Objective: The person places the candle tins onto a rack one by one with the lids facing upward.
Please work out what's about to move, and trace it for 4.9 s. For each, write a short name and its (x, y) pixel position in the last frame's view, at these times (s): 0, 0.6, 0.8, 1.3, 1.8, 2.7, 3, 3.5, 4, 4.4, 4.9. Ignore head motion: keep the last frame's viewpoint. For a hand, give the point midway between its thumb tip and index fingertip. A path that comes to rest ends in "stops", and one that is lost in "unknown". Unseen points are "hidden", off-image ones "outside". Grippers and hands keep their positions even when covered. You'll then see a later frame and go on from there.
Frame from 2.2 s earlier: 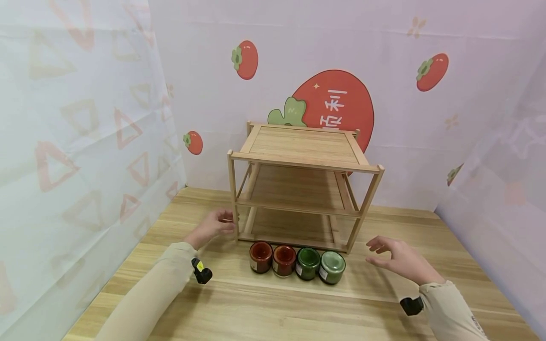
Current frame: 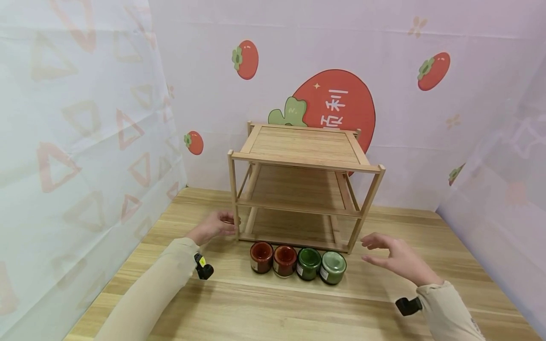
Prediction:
right hand: (362, 252) (351, 248) (347, 251) (341, 257) (336, 265) (335, 268) (335, 269) (334, 269) (333, 270) (333, 270) (336, 263)

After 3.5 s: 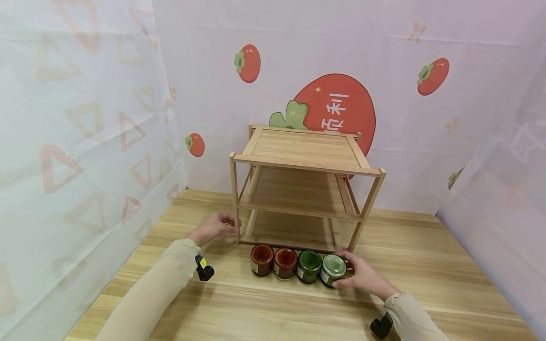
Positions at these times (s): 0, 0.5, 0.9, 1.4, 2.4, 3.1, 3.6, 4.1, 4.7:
light green candle jar with black lid: (333, 270) (333, 270) (333, 270) (337, 264) (341, 250) (339, 253) (339, 249) (337, 241) (331, 217)
right hand: (334, 272) (333, 272) (333, 273) (336, 265) (339, 250) (338, 249) (338, 245) (338, 238) (333, 213)

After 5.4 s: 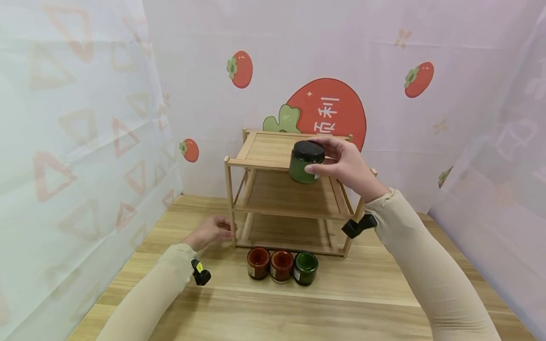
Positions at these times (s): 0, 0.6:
light green candle jar with black lid: (306, 162) (280, 130)
right hand: (307, 154) (281, 121)

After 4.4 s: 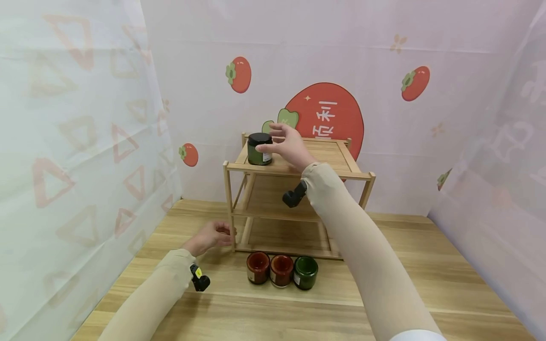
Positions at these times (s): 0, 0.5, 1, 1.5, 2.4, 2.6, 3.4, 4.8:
right hand: (263, 135) (275, 132) (294, 144) (299, 178) (302, 234) (305, 245) (312, 261) (308, 270)

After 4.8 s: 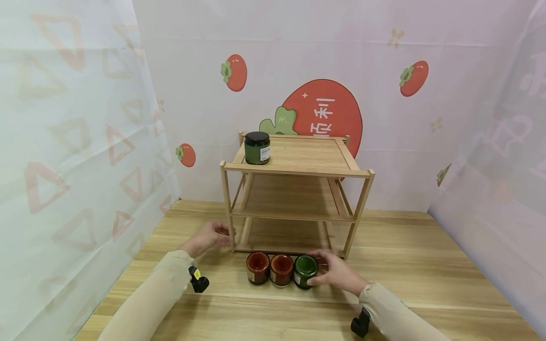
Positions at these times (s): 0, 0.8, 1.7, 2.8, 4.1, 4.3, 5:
dark green candle jar with black lid: (305, 272) (306, 272) (306, 271) (315, 252) stops
right hand: (308, 269) (305, 274) (304, 275) (315, 253) (316, 251) stops

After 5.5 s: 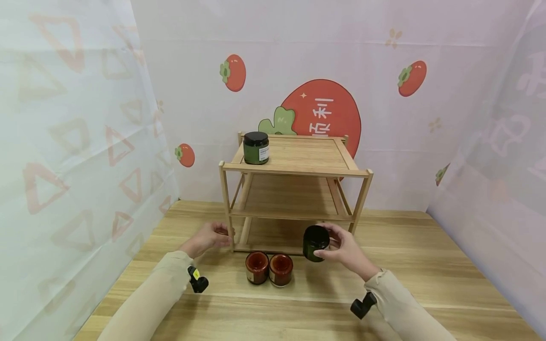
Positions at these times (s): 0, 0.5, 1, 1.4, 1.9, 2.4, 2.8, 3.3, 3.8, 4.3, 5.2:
dark green candle jar with black lid: (316, 243) (316, 237) (315, 226) (316, 217) (317, 200) (314, 184) (309, 166) (300, 152) (296, 139) (290, 135) (283, 142)
right hand: (317, 241) (317, 234) (316, 223) (317, 213) (318, 195) (316, 179) (311, 160) (300, 144) (296, 131) (291, 127) (284, 135)

